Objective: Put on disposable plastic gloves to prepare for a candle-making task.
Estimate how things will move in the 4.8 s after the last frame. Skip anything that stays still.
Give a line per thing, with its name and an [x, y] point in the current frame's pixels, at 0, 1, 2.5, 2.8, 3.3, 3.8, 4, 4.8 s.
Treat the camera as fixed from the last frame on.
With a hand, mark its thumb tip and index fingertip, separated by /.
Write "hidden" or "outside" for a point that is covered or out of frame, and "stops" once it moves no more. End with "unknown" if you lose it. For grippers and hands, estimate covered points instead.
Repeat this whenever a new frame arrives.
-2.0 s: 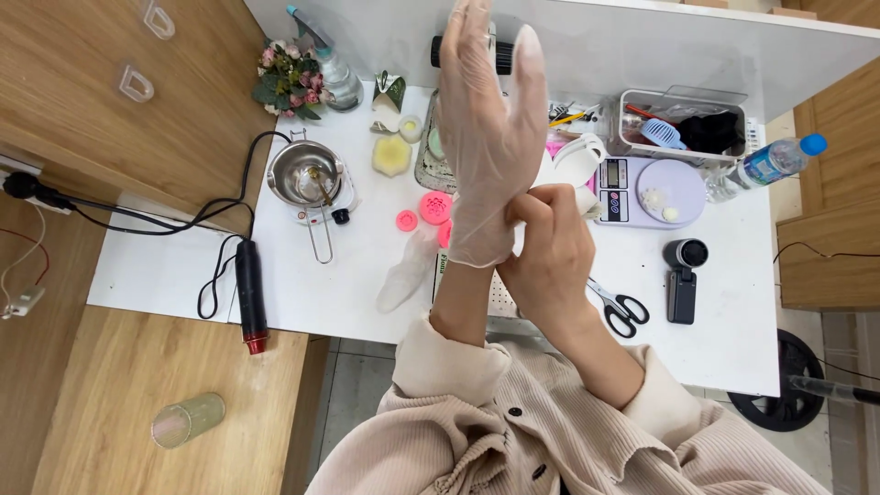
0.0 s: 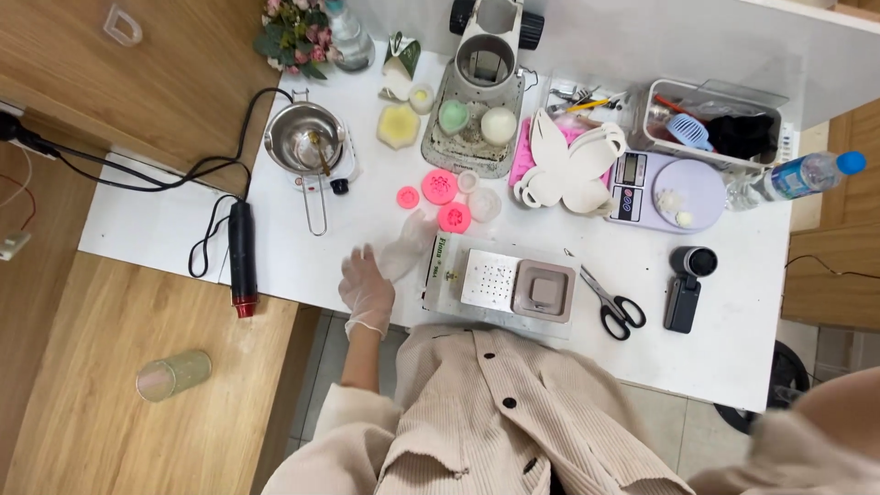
translucent disposable plastic glove: [404, 247] [493, 267] [577, 272] [565, 265] [577, 268] [547, 267] [568, 274] [575, 305]
left hand: [381, 276]/[363, 244] [465, 259]/[481, 261] [582, 308]/[566, 279] [541, 272]/[527, 257] [546, 284]/[554, 268] [541, 263]/[533, 239] [550, 270]/[543, 245] [550, 278]/[568, 270]

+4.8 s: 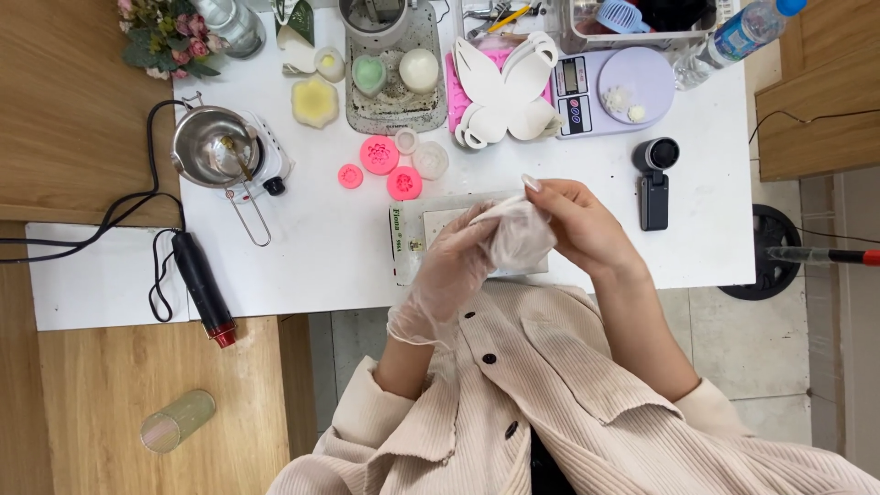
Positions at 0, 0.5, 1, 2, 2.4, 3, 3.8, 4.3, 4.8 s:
translucent disposable plastic glove: [520, 235] [524, 231] [504, 225] [515, 213] [523, 221] [519, 212] [502, 219] [497, 216] [485, 215]
left hand: [487, 216]/[503, 201] [469, 218]/[498, 197] [468, 219]/[501, 182] [496, 226]/[504, 181] [511, 214]/[500, 199] [526, 234]/[510, 195] [490, 213]/[487, 183] [490, 207]/[485, 197] [460, 194]/[471, 174]
right hand: [540, 184]/[526, 201] [566, 167]/[543, 175] [549, 178]/[531, 170] [549, 174]/[525, 165] [553, 169]/[541, 166] [551, 170]/[534, 170] [528, 173]/[519, 168] [516, 186]/[501, 201] [504, 176]/[494, 185]

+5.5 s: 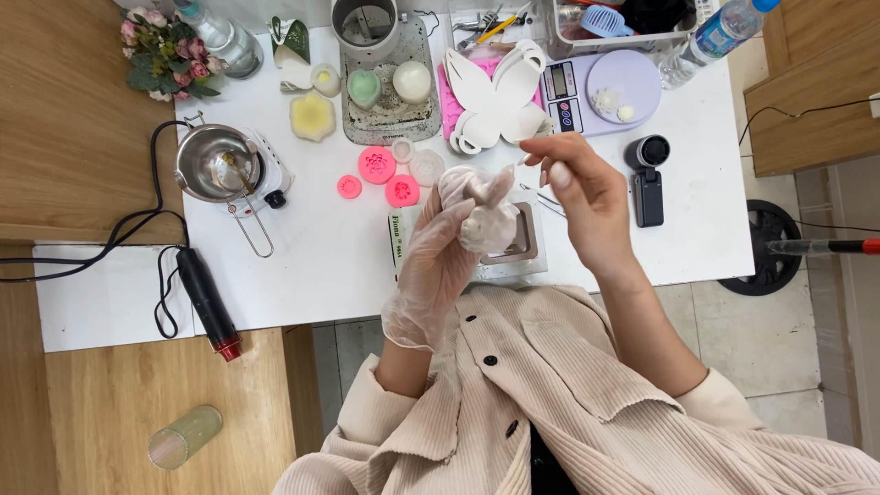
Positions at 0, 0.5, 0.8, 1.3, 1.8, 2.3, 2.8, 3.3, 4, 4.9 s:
translucent disposable plastic glove: [483, 210] [486, 220] [488, 227] [503, 217] [497, 206] [502, 209] [492, 205] [503, 205] [498, 198] [495, 204]
left hand: [462, 207]/[466, 174] [468, 205]/[484, 183] [465, 204]/[483, 190] [476, 214]/[486, 195] [478, 208]/[482, 183] [477, 214]/[481, 188] [448, 204]/[458, 196] [478, 217]/[483, 195] [475, 211]/[468, 205] [467, 207]/[474, 191]
right hand: [551, 161]/[525, 156] [535, 178]/[537, 187] [548, 164]/[539, 176] [582, 137]/[585, 155] [550, 162]/[553, 156] [520, 183]/[526, 189] [551, 165]/[558, 167] [591, 122]/[601, 123] [546, 176]/[548, 175] [534, 195]/[535, 191]

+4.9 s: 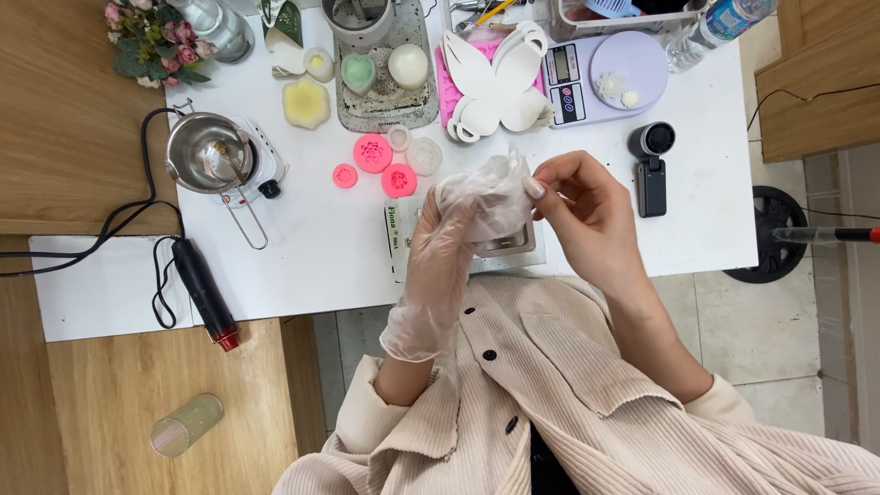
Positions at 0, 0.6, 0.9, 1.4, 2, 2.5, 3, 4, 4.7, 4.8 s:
translucent disposable plastic glove: [495, 197] [504, 189] [502, 185] [483, 173] [490, 184] [489, 187] [497, 193] [485, 178] [476, 184] [472, 179]
left hand: [466, 200]/[474, 183] [477, 192]/[476, 186] [455, 191]/[463, 183] [434, 183]/[464, 168] [476, 201]/[468, 184] [484, 204]/[481, 178] [475, 199]/[483, 174] [454, 192]/[475, 176] [468, 193]/[476, 179] [466, 199]/[471, 183]
right hand: [535, 189]/[537, 183] [548, 169]/[555, 168] [554, 164]/[569, 151] [510, 203]/[528, 181] [535, 191]/[535, 185] [526, 182]/[519, 195] [525, 187]/[526, 199] [526, 188]/[527, 196] [526, 186]/[528, 181] [537, 173]/[539, 174]

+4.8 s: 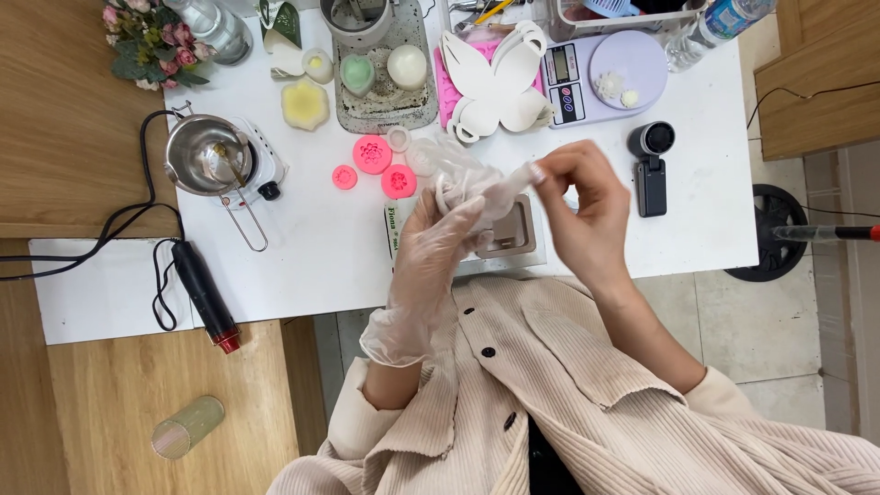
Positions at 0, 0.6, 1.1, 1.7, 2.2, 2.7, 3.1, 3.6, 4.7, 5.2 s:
translucent disposable plastic glove: [469, 182] [453, 163] [462, 168] [514, 166] [531, 171] [551, 187] [553, 191] [549, 187] [551, 207] [554, 218]
left hand: [463, 201]/[468, 185] [450, 201]/[461, 206] [460, 205]/[476, 194] [511, 224]/[515, 215] [481, 231]/[493, 216] [522, 198]/[504, 164] [533, 218]/[513, 200] [523, 195]/[521, 196] [551, 214]/[525, 182] [546, 213]/[555, 186]
right hand: [534, 175]/[536, 175] [500, 239]/[511, 213] [537, 196]/[493, 194] [573, 161]/[531, 145] [590, 165]/[546, 138] [565, 195]/[557, 155] [584, 177]/[566, 159] [556, 199]/[545, 177] [570, 219]/[530, 181] [599, 199]/[557, 181]

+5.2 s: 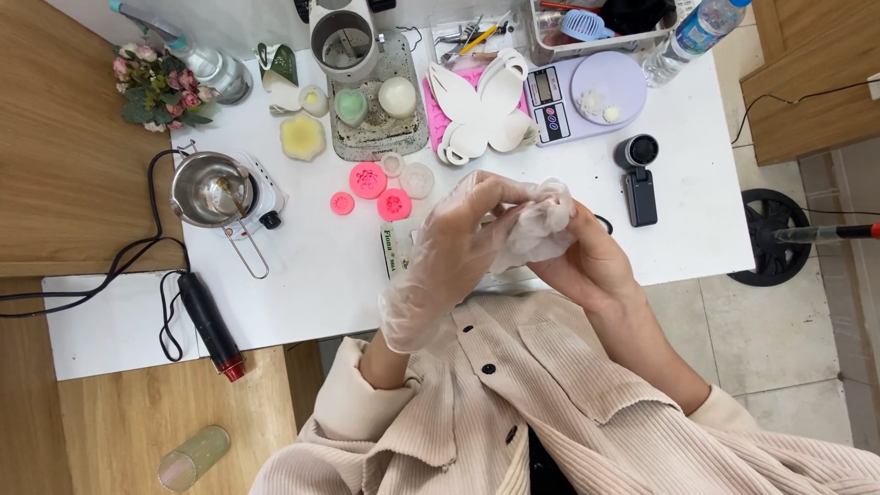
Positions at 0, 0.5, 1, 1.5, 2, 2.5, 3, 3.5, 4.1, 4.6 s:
translucent disposable plastic glove: [536, 227] [536, 228] [535, 225] [542, 218] [536, 225] [506, 237] [526, 240] [548, 269] [531, 253] [527, 243]
left hand: [526, 222]/[531, 195] [515, 202]/[516, 191] [507, 215]/[510, 195] [500, 204]/[496, 202] [518, 219]/[503, 176] [522, 208]/[506, 206] [549, 194]/[540, 202] [543, 233]/[551, 230] [491, 182]/[490, 163] [481, 188]/[476, 185]
right hand: [578, 206]/[539, 192] [579, 214]/[526, 198] [564, 209]/[528, 198] [555, 205]/[531, 199] [536, 236]/[519, 217] [516, 226]/[507, 227] [551, 236]/[529, 222] [598, 268]/[537, 236] [560, 275]/[513, 185] [543, 282]/[509, 189]

